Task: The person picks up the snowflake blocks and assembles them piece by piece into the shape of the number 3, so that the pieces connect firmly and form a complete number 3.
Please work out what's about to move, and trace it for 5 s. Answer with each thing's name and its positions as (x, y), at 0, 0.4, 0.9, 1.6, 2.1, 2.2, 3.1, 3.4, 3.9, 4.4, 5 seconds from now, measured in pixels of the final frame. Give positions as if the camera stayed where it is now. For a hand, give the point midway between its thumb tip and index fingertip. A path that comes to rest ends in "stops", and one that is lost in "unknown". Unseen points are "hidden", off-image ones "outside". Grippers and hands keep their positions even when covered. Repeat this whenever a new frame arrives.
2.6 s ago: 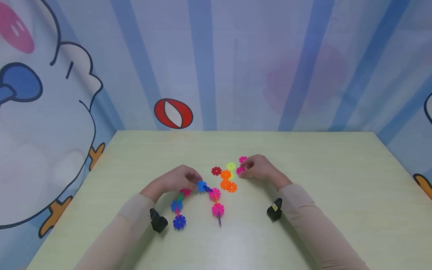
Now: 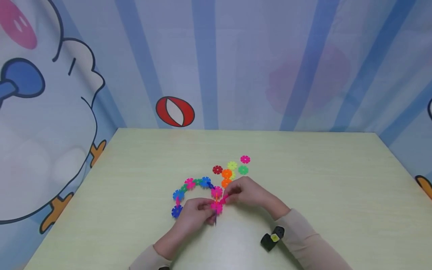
orange snowflake block: (233, 186) (233, 186) (233, 186) (233, 186) (233, 186) (233, 186) (234, 184) (237, 183) (236, 188) (231, 194) (230, 197)
right hand: (224, 195) (223, 196) (222, 196) (221, 196) (232, 182) (234, 180) (233, 182) (236, 178) (235, 180) (230, 187) (228, 187)

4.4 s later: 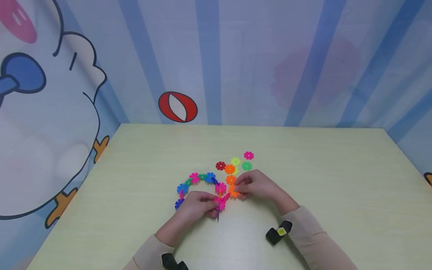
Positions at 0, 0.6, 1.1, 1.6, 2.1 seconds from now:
right hand: (234, 184) (232, 184) (230, 186) (232, 178) (228, 176)

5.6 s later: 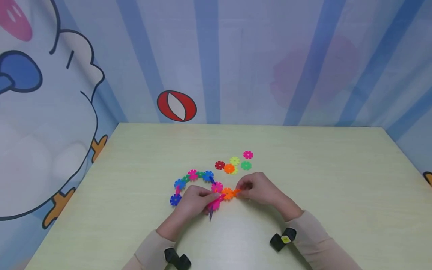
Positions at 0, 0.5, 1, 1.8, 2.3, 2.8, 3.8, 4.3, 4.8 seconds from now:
right hand: (235, 189) (233, 190) (234, 190) (234, 192) (234, 194) (233, 193) (232, 193) (231, 194) (241, 172)

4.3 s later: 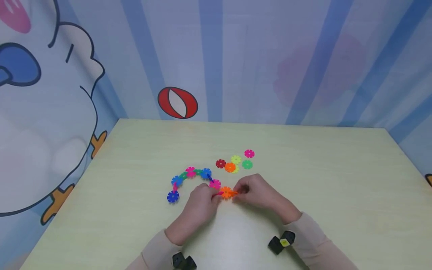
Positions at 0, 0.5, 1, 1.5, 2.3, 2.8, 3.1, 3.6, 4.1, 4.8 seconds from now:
light green snowflake block: (247, 164) (247, 164) (246, 162) (249, 165) (245, 190) (243, 189) (241, 190) (239, 189) stops
left hand: (220, 194) (218, 192) (218, 190) (220, 181) (231, 183) stops
right hand: (231, 193) (242, 171) (244, 160) (245, 164) (243, 182) (241, 181) (240, 182) stops

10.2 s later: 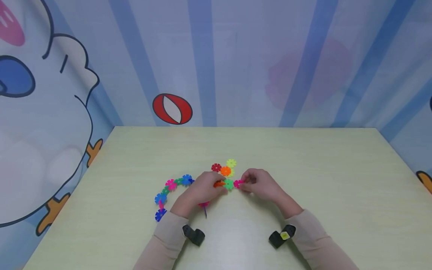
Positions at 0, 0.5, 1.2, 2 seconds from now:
multicolored snowflake block chain: (187, 180) (188, 181) (186, 180) (178, 182)
light green snowflake block: (228, 184) (228, 182) (226, 184) (219, 180)
pink snowflake block: (238, 184) (237, 184) (233, 187) (227, 183)
left hand: (226, 182) (226, 180) (225, 181) (218, 177)
right hand: (239, 181) (237, 183) (232, 187) (227, 167)

